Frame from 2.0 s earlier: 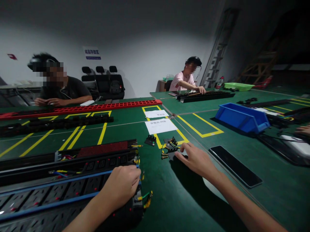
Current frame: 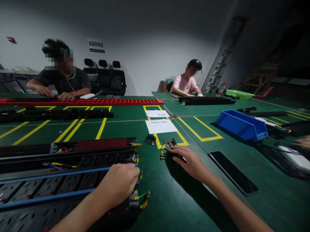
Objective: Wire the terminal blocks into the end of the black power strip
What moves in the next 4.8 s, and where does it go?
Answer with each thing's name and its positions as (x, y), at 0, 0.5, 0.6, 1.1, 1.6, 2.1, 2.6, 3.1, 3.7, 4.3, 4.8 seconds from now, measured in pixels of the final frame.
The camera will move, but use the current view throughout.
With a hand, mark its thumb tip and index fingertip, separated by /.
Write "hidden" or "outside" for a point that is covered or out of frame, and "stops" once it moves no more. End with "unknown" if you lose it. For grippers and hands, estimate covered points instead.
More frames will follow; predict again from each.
grey plate with black terminal block: (177, 155) (178, 156) (178, 156) (179, 157) (180, 158) (181, 158) (181, 159) (180, 159) (180, 157) (183, 151) (187, 149)
right hand: (175, 157)/(168, 153) (177, 157)/(170, 154) (178, 157)/(170, 154) (176, 159)/(172, 155) (177, 161)/(172, 155) (179, 161)/(172, 156) (176, 163)/(172, 156) (176, 162)/(172, 154) (175, 161)/(171, 152) (181, 154)/(179, 145) (187, 152)/(185, 145)

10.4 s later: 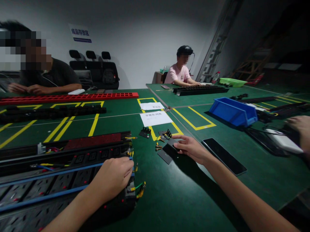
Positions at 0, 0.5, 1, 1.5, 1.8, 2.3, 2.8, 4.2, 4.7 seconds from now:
right hand: (173, 145)/(171, 138) (173, 145)/(171, 139) (172, 145)/(170, 139) (177, 139)/(174, 135) (181, 141)/(179, 139) (178, 145)/(175, 143) (176, 149)/(174, 147) (161, 150)/(159, 145) (162, 148)/(160, 149)

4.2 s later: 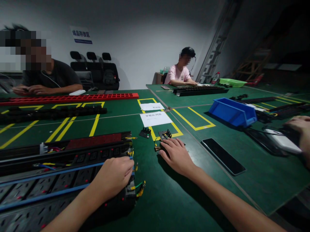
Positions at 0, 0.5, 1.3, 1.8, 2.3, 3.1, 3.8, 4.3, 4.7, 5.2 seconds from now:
right hand: (161, 150)/(159, 145) (162, 147)/(160, 149) (162, 152)/(156, 152) (157, 169)/(152, 172) (159, 183)/(166, 185) (160, 180)/(163, 183) stops

